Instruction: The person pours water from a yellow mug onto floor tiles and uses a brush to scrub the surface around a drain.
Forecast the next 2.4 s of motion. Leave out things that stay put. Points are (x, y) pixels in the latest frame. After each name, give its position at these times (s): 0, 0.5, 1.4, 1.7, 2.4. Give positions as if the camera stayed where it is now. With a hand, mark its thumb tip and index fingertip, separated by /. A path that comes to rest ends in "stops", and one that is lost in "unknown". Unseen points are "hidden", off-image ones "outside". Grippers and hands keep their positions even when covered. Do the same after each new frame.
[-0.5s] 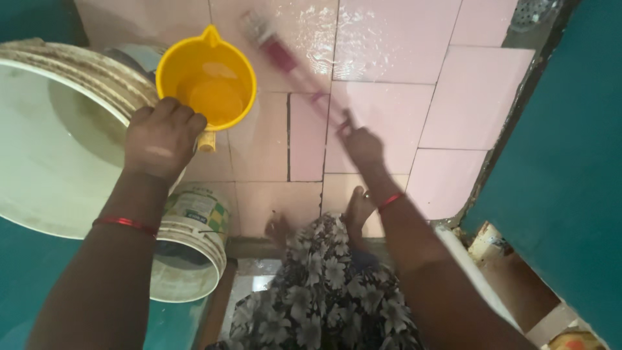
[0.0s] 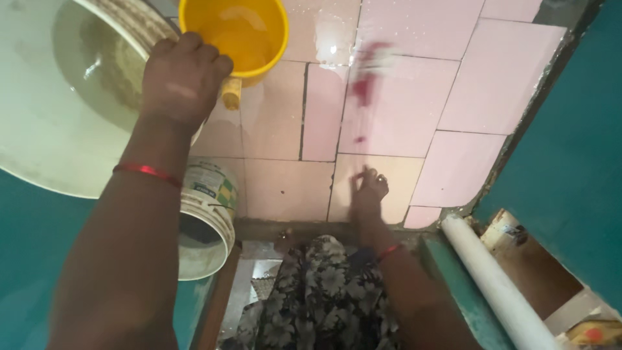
yellow plastic mug: (234, 35) (261, 61) (274, 238) (293, 261) (279, 259)
maroon long-handled scrub brush: (363, 102) (409, 124) (307, 168) (325, 167) (304, 129)
left hand: (214, 74)/(216, 75) (241, 96)/(242, 93) (250, 232)/(255, 217) (270, 284)/(267, 268) (300, 282)/(293, 269)
right hand: (365, 173)/(376, 167) (385, 176)/(382, 183) (345, 232)/(355, 213) (367, 222)/(374, 199) (344, 179)/(350, 157)

